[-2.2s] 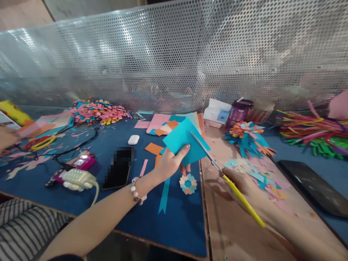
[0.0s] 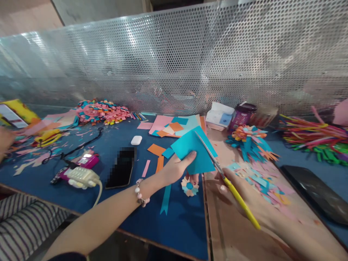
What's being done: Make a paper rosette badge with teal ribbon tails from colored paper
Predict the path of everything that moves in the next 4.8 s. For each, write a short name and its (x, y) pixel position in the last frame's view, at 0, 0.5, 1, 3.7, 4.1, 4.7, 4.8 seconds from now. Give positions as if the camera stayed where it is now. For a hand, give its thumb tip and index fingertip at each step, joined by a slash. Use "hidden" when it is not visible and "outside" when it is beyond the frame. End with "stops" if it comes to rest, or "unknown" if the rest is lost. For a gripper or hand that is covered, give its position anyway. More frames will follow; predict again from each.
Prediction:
yellow-handled scissors: hidden hidden (221, 173) (236, 162) (231, 170) (226, 174) (227, 174)
teal paper sheet: (194, 151) (194, 151) (195, 150) (163, 144) stops
left hand: (203, 150)/(201, 177) (200, 153)/(203, 180) (201, 151)/(202, 176) (192, 143)/(188, 145) (192, 140)/(191, 141) (198, 143)/(198, 143) (198, 143)/(198, 144)

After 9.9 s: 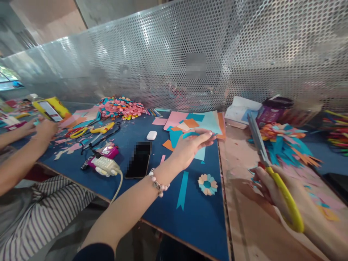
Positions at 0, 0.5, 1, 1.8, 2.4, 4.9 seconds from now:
teal paper strip: (198, 134) (193, 132) (196, 131) (199, 135) (201, 135) (189, 131)
left hand: (211, 133)/(213, 133) (206, 134)/(202, 126) (208, 132)/(204, 128) (213, 139)/(211, 137) (215, 139)/(213, 139) (196, 132)/(195, 131)

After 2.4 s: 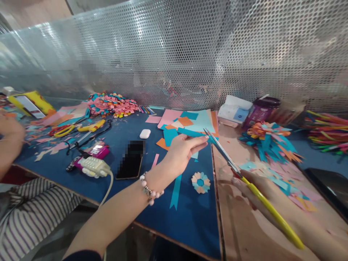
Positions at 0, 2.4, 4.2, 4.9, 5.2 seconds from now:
yellow-handled scissors: (240, 175) (238, 170) (209, 152) (212, 146) (216, 144)
teal paper sheet: (170, 136) (170, 136) hidden (166, 121) (162, 119)
teal paper strip: (194, 133) (182, 129) hidden hidden hidden
left hand: (207, 137)/(205, 137) (188, 130)/(188, 129) unknown
right hand: (231, 180)/(239, 191) (234, 174)/(242, 183) (207, 157)/(217, 155) (204, 158)/(216, 147) (206, 155)/(218, 147)

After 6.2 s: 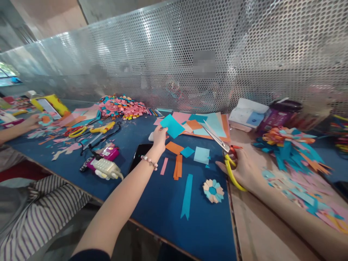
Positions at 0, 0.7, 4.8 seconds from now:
teal paper sheet: (172, 126) (169, 123) (193, 129)
left hand: (169, 128)/(166, 128) (166, 127)/(164, 129) (191, 133)/(187, 137)

